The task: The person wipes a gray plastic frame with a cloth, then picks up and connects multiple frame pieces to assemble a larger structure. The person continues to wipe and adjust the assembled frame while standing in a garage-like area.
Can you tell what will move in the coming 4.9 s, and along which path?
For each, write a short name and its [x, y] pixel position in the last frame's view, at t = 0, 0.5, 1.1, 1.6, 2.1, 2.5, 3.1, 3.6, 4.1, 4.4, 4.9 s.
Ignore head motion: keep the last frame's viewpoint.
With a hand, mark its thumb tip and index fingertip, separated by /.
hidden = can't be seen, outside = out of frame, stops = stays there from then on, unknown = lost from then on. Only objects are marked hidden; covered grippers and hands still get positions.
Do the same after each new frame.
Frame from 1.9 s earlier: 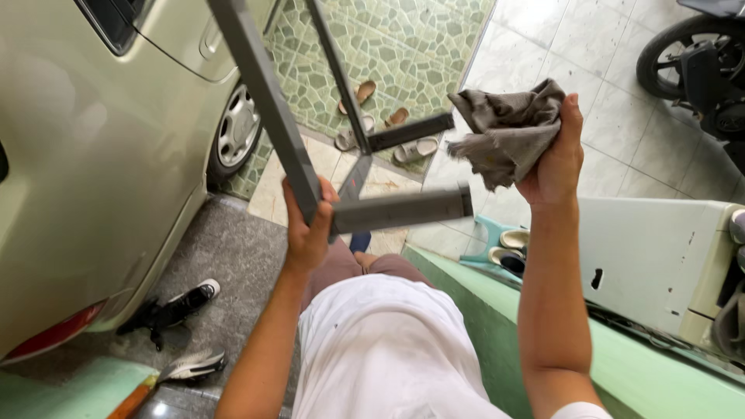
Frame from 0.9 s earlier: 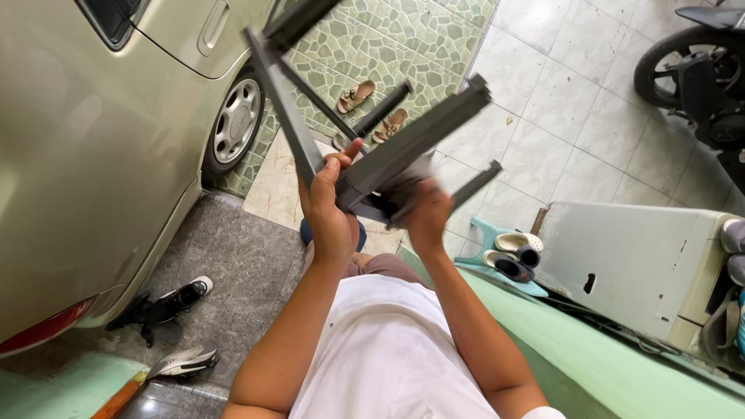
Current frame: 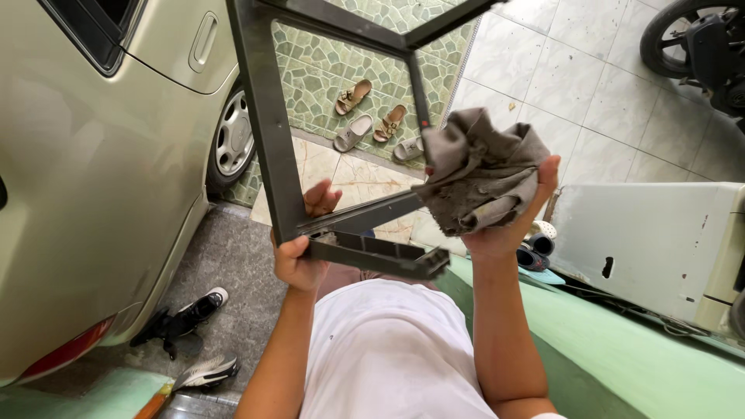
gray plastic frame with four legs: [343, 134] [377, 142] [388, 145] [426, 155] [372, 174] [370, 166] [322, 221] [318, 263] [332, 263] [329, 269] [320, 247]
gray-brown cloth: [483, 169] [450, 201] [344, 199] [335, 235] [420, 127] [306, 175] [233, 211] [220, 211] [221, 231] [201, 269] [280, 208]
left hand: [304, 242]/[303, 179] [262, 223]/[277, 149] [277, 228]/[302, 139] [301, 208]/[344, 152] [280, 192]/[321, 150] [154, 155]/[227, 108] [203, 192]/[223, 198] [204, 213]/[230, 224] [217, 206]/[239, 219] [241, 222]/[245, 205] [177, 189]/[228, 184]
right hand: [557, 164]/[493, 138] [506, 198]/[464, 181] [353, 216]/[340, 196] [331, 245]/[332, 236] [389, 139]/[398, 133] [285, 209]/[298, 176] [241, 230]/[218, 199] [232, 239]/[221, 210] [230, 241]/[224, 215] [191, 258]/[199, 256] [282, 186]/[280, 176]

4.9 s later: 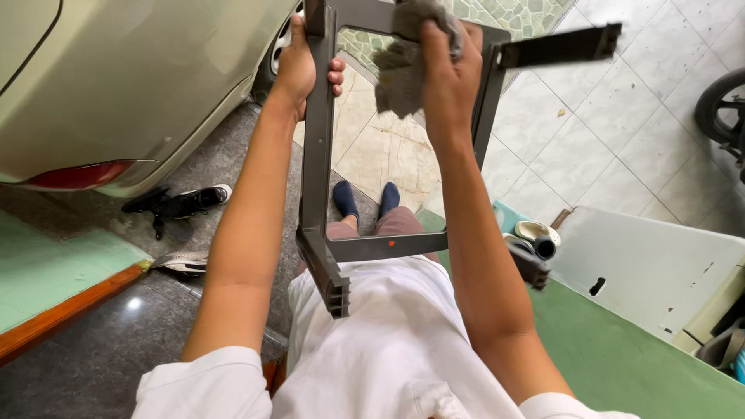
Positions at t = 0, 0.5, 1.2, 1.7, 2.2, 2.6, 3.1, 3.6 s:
gray plastic frame with four legs: [396, 140] [405, 148] [407, 146] [407, 152] [404, 148] [408, 149] [400, 145] [392, 145]
gray-brown cloth: [410, 58] [402, 50] [369, 32] [363, 55] [363, 61] [375, 98] [344, 132] [326, 225]
left hand: [291, 17]/[333, 40] [312, 8]/[345, 48] [308, 18]/[360, 53] [318, 41]/[361, 73] [329, 53]/[361, 46] [333, 52]/[368, 54] [312, 63]/[351, 55] [299, 71]/[332, 64]
right hand: [430, 29]/[425, 22] [399, 62]/[403, 34] [365, 72]/[362, 33] [358, 99]/[356, 66] [372, 51]/[372, 41] [389, 42]/[382, 28] [340, 124]/[340, 109] [335, 232]/[326, 225]

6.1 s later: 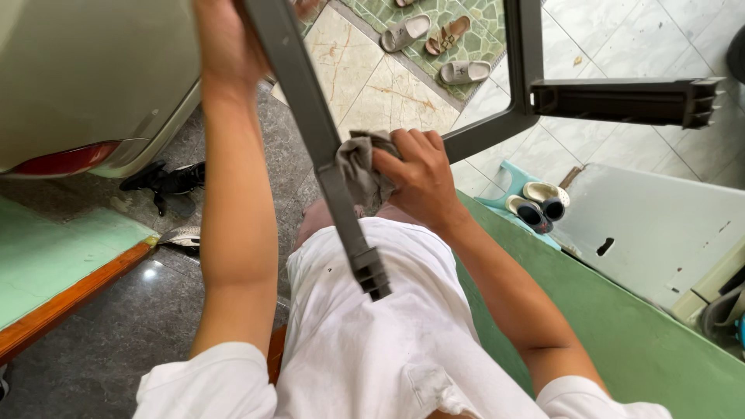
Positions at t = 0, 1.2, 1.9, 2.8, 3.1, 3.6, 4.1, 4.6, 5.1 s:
gray plastic frame with four legs: [407, 70] [449, 45] [473, 52] [405, 36] [387, 37] [389, 42] [381, 72] [297, 118] [230, 212]
gray-brown cloth: [364, 166] [458, 118] [414, 149] [534, 132] [484, 142] [665, 114] [587, 125] [685, 29] [331, 157]
left hand: outside [271, 19]/[329, 6] [308, 29]/[372, 22] [272, 38]/[328, 20] [255, 41]/[310, 19] [248, 54]/[299, 44] [263, 110]/[305, 102] [236, 193]/[267, 165] [237, 275]/[256, 235]
right hand: [375, 176]/[372, 160] [457, 116]/[444, 87] [427, 183]/[408, 140] [535, 145]/[565, 111] [509, 124]/[498, 119] [724, 142]/[722, 75] [642, 117]/[594, 86] outside [342, 153]/[311, 135]

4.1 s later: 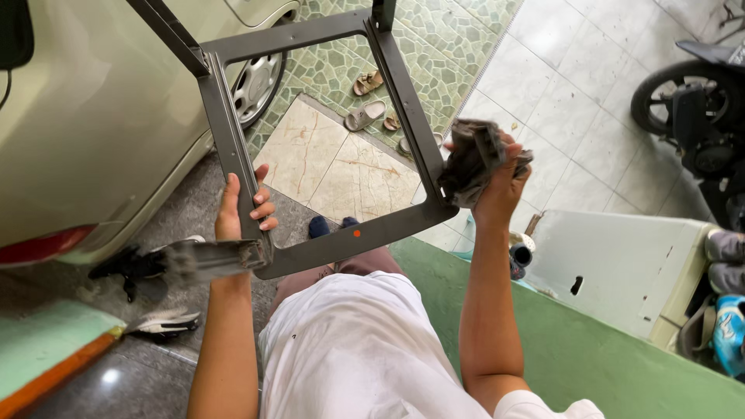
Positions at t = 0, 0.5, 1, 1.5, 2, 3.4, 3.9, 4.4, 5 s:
gray plastic frame with four legs: [326, 140] [256, 179] [194, 263] outside outside outside outside outside outside
gray-brown cloth: [483, 161] [533, 90] [277, 199] [191, 356] outside outside outside outside outside
left hand: [226, 175]/[264, 168] [201, 248]/[230, 223] [199, 325]/[219, 287] outside outside outside outside outside outside
right hand: [515, 150]/[482, 133] [590, 71]/[544, 57] [283, 192]/[261, 184] [157, 344]/[156, 356] outside outside outside outside outside

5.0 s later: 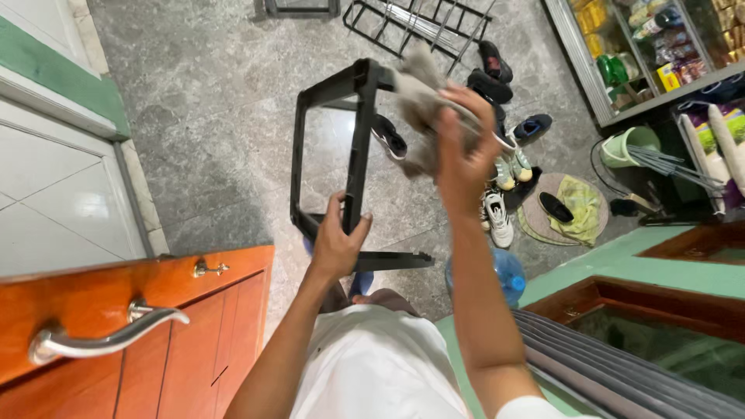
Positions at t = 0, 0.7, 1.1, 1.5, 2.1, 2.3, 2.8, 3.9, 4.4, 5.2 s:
gray plastic frame with four legs: [338, 163] outside outside outside outside outside outside outside outside outside
gray-brown cloth: [425, 105] outside outside outside outside outside outside outside outside outside
left hand: [369, 216]/[352, 196] [292, 35]/[302, 38] outside outside outside outside outside outside outside outside
right hand: [446, 117]/[447, 100] outside outside outside outside outside outside outside outside outside

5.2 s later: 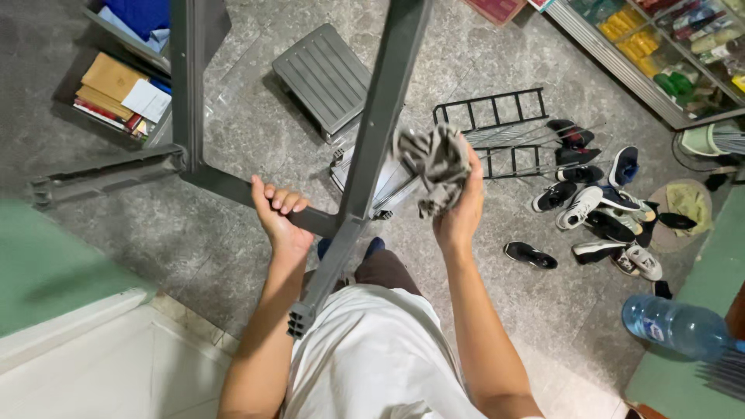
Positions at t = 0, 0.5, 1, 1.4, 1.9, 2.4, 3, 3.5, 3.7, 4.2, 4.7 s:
gray plastic frame with four legs: [285, 99] [267, 129] [183, 144] [172, 84] outside outside outside outside outside outside outside
gray-brown cloth: [433, 166] [395, 176] [412, 192] [360, 103] [310, 20] stops
left hand: [251, 180]/[268, 197] [216, 207]/[232, 226] [148, 222]/[168, 236] [114, 141]/[135, 158] [132, 20]/[151, 43] outside outside outside outside outside outside
right hand: [478, 168]/[461, 138] [411, 146]/[402, 161] [419, 186]/[418, 174] [373, 90]/[374, 87] outside outside outside outside [373, 8]/outside outside outside

